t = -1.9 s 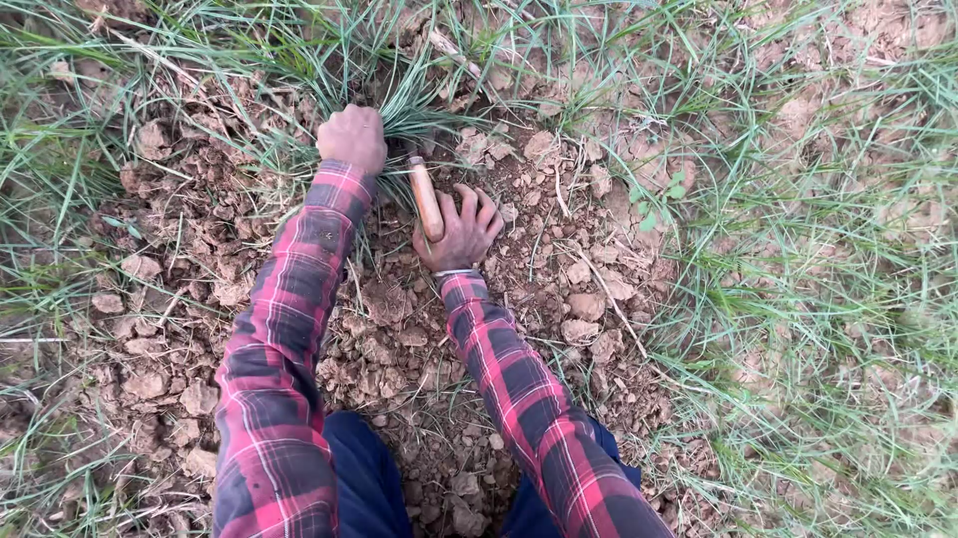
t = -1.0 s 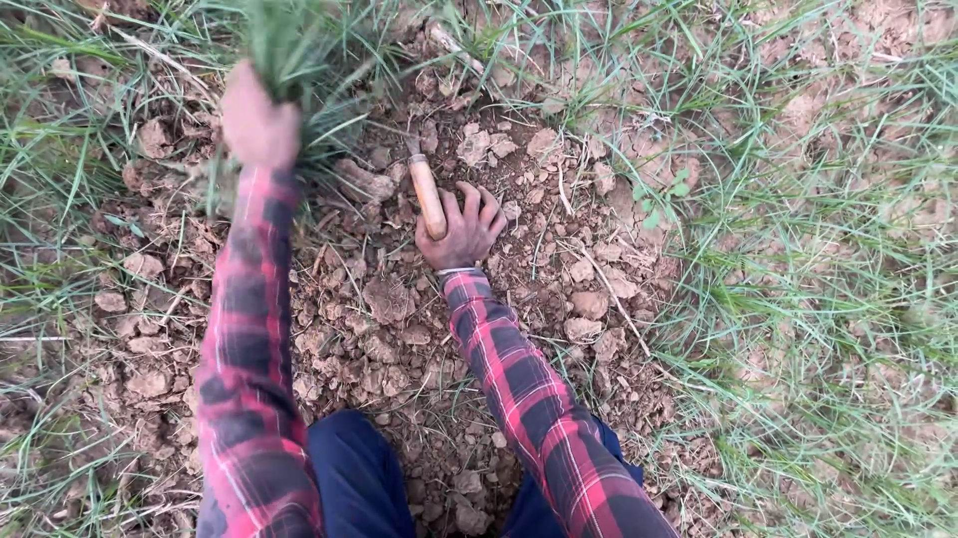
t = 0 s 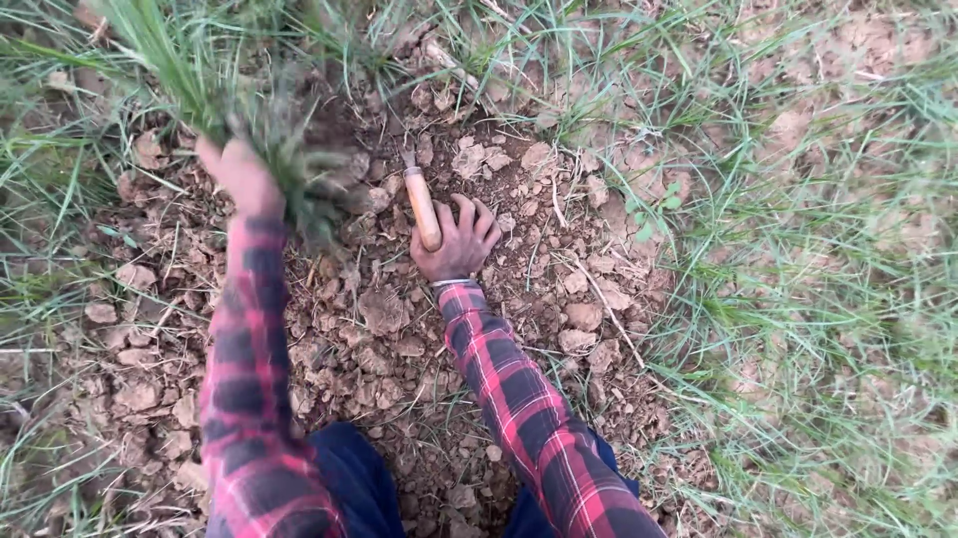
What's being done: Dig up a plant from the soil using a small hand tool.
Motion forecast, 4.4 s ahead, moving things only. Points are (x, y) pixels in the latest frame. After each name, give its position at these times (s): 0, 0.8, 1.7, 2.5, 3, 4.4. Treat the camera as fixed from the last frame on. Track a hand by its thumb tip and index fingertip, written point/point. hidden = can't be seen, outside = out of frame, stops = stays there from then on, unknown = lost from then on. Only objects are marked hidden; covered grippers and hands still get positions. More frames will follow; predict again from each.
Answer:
large bunch of long grass: (239, 127) (275, 134) (362, 24) (325, 47) (383, 33) (285, 76)
left hand: (225, 110)/(219, 101) (263, 146)/(256, 144) (353, 49)/(332, 1) (352, 59)/(324, 32) (373, 63)/(374, 33) (304, 74)/(279, 65)

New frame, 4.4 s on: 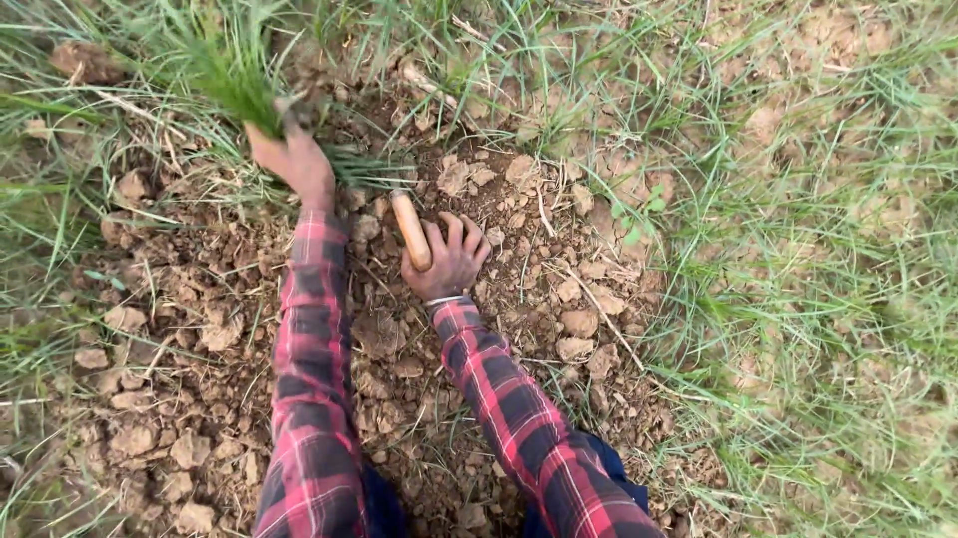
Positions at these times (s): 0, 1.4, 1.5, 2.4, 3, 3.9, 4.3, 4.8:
wooden-handled hand trowel: (400, 197) (403, 190) (410, 216) (491, 270) (483, 270) (474, 198) (484, 238) (498, 270)
large bunch of long grass: (262, 108) outside outside hidden hidden hidden hidden hidden
left hand: (281, 105)/(256, 97) outside outside (404, 210)/(392, 197) (439, 253)/(411, 159) (435, 257)/(404, 167) (421, 257)/(396, 166) (412, 259)/(398, 172)
right hand: (411, 249)/(425, 225) (414, 271)/(419, 220) (428, 299)/(432, 245) (513, 334)/(526, 303) (497, 309)/(508, 293) (482, 202)/(501, 182) (512, 256)/(526, 237) (506, 192)/(517, 181)

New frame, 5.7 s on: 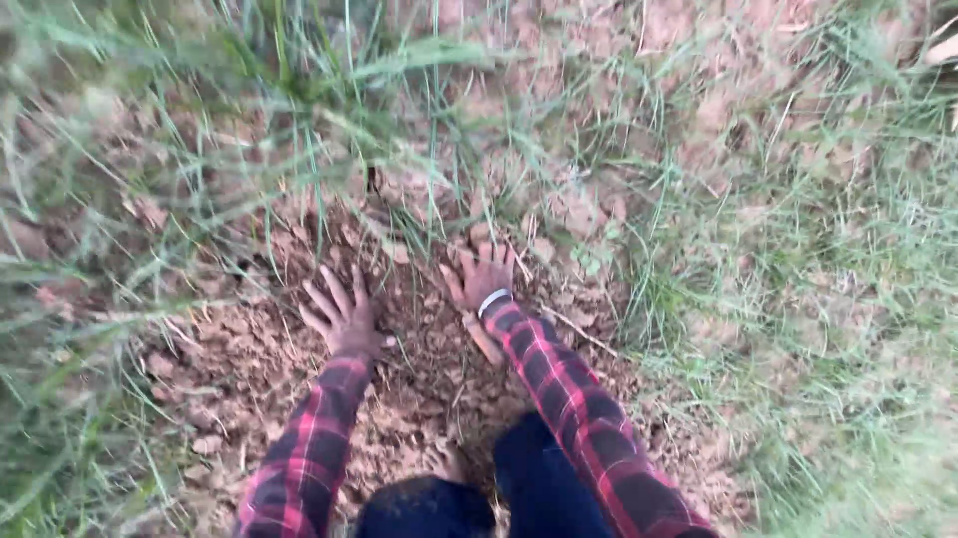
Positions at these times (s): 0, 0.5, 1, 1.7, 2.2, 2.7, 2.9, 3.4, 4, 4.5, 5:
wooden-handled hand trowel: (467, 314) (467, 314) (467, 314) (470, 300) (471, 307) (471, 308) (468, 304) (467, 299) (467, 302) (463, 306) (468, 295)
small bunch of grass and weeds: hidden hidden (460, 331) (460, 331) (460, 331) (460, 320) (436, 337) (442, 360) (412, 336) (407, 336) (475, 385)
left hand: (389, 340)/(351, 267) (405, 355)/(357, 275) (395, 351)/(385, 284) (404, 283)/(394, 260) (378, 247)/(413, 194) (400, 223)/(415, 215) (383, 221)/(390, 214) (372, 223)/(361, 229) (356, 228)/(362, 222) (381, 255)/(361, 251) (412, 271)/(397, 262)
right hand: (444, 275)/(461, 256) (455, 280)/(472, 252) (469, 321)/(483, 295) (500, 367)/(501, 330) (500, 375)/(503, 342) (499, 374)/(502, 341) (498, 369)/(500, 336) (495, 367)/(499, 333) (496, 370)/(499, 338) (494, 373)/(497, 342) (498, 364)/(504, 333)

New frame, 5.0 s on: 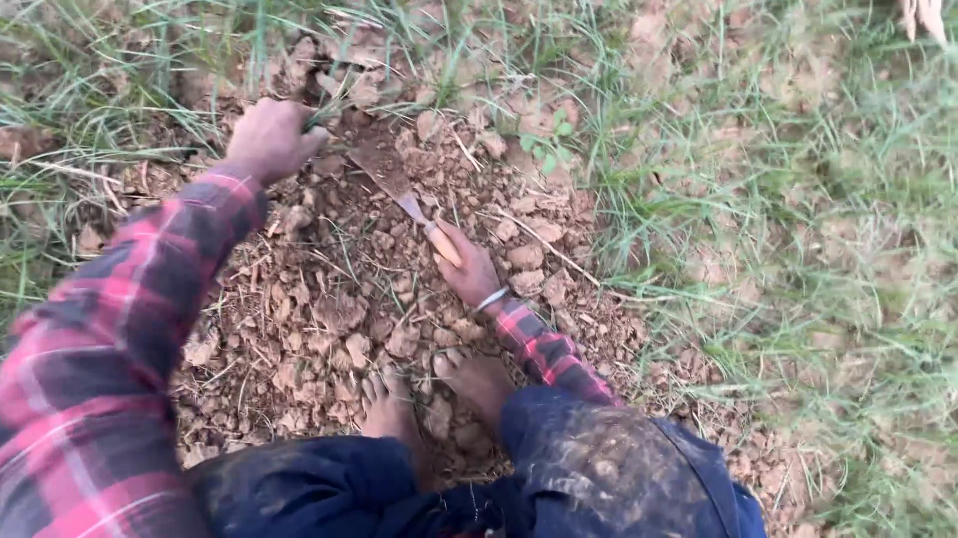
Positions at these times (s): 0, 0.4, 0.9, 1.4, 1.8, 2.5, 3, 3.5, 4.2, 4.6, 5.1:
wooden-handled hand trowel: (418, 215) (421, 235) (499, 249) (477, 168) (458, 159) (455, 138) (454, 115) (442, 152) (463, 220) (472, 225) (488, 229)
small bunch of grass and weeds: (320, 117) (339, 202) (367, 163) (386, 107) (399, 105) (413, 54) (369, 66) (337, 104) (269, 173) (311, 125) (359, 134)
left hand: (322, 131)/(311, 132) (325, 204)/(314, 202) (362, 172)/(347, 159) (381, 122)/(371, 113) (416, 119)/(384, 91) (401, 72)/(407, 52) (378, 79)/(361, 71) (357, 103)/(351, 102) (290, 163)/(278, 161) (325, 133)/(322, 129) (372, 143)/(366, 140)
right hand: (438, 257)/(440, 218) (448, 273)/(450, 237) (523, 301)/(524, 270) (492, 198)/(489, 181) (478, 202)/(476, 181) (469, 182)/(471, 161) (464, 144)/(464, 129) (466, 191)/(471, 170) (485, 259)/(482, 237) (496, 264)/(495, 237) (514, 269)/(511, 244)

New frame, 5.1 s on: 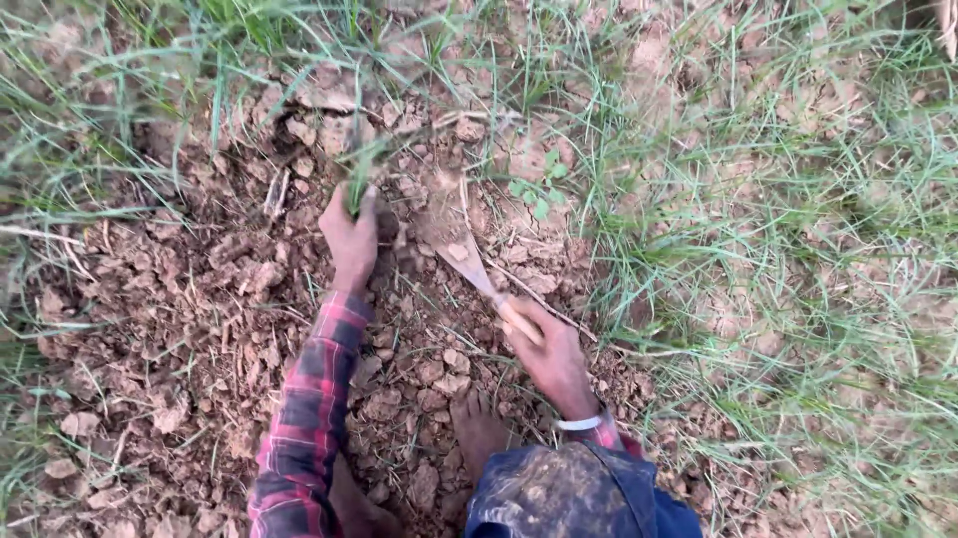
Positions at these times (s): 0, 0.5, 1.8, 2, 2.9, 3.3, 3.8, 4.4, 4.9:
wooden-handled hand trowel: (485, 284) (472, 265) (569, 278) (559, 259) (542, 227) (522, 228) (523, 275) (533, 291) (545, 288)
small bunch of grass and weeds: (358, 179) (413, 168) (489, 155) (486, 148) (471, 134) (441, 131) (488, 161) (498, 169) (528, 187)
left hand: (373, 187)/(368, 183) (401, 181)/(392, 168) (497, 168)/(496, 150) (494, 169)/(489, 156) (480, 160)/(477, 145) (463, 144)/(456, 133) (503, 169)/(501, 157) (502, 189)/(498, 181) (527, 203)/(505, 184)
right hand: (510, 329)/(508, 301) (494, 307)/(494, 278) (586, 320)/(589, 295) (572, 299)/(578, 281) (553, 264)/(558, 249) (529, 248)/(531, 245) (526, 315)/(531, 301) (544, 334)/(547, 319) (550, 332)/(557, 315)

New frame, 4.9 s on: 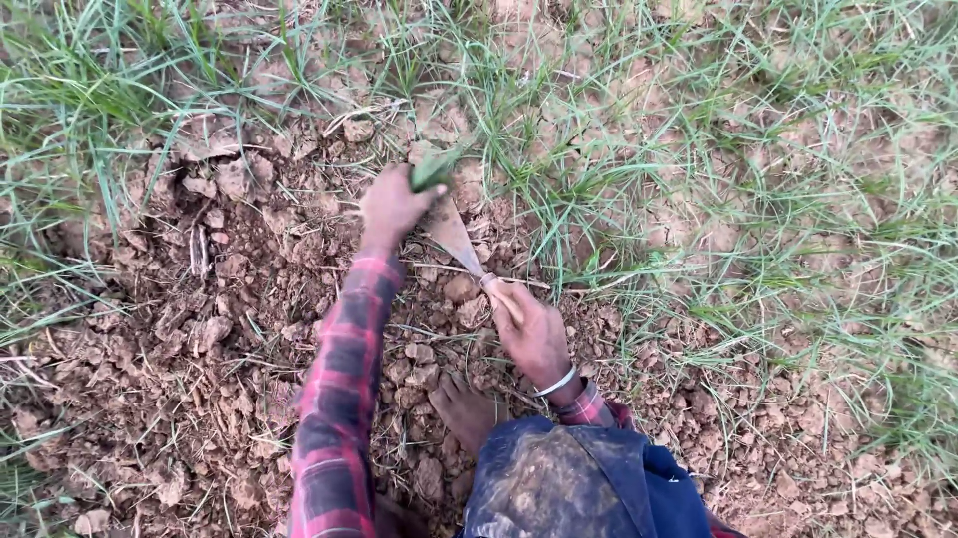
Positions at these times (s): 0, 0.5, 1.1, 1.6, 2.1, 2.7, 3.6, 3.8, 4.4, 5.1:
wooden-handled hand trowel: (473, 266) (455, 227) (452, 231) (477, 238) (439, 209) (413, 177) (313, 137) (345, 166) (345, 190) (335, 143)
small bunch of grass and weeds: (433, 170) (395, 159) (373, 161) (358, 174) (305, 134) (223, 73) (306, 48) (299, 46) (267, 30) (271, 56)
left hand: (437, 186)/(410, 176) (402, 176)/(393, 168) (387, 171)/(378, 164) (368, 182)/(362, 176) (361, 365)/(355, 338) (324, 280)/(319, 257) (283, 74)/(283, 35) (282, 62)/(280, 40) (277, 43)/(271, 30) (288, 63)/(279, 56)
right hand: (494, 306)/(494, 286) (484, 259)/(482, 242) (475, 264)/(475, 234) (501, 280)/(499, 254) (483, 237)/(475, 213) (458, 185)/(438, 162) (338, 169)/(335, 143) (367, 209)/(363, 184) (354, 224)/(352, 207) (344, 193)/(348, 167)

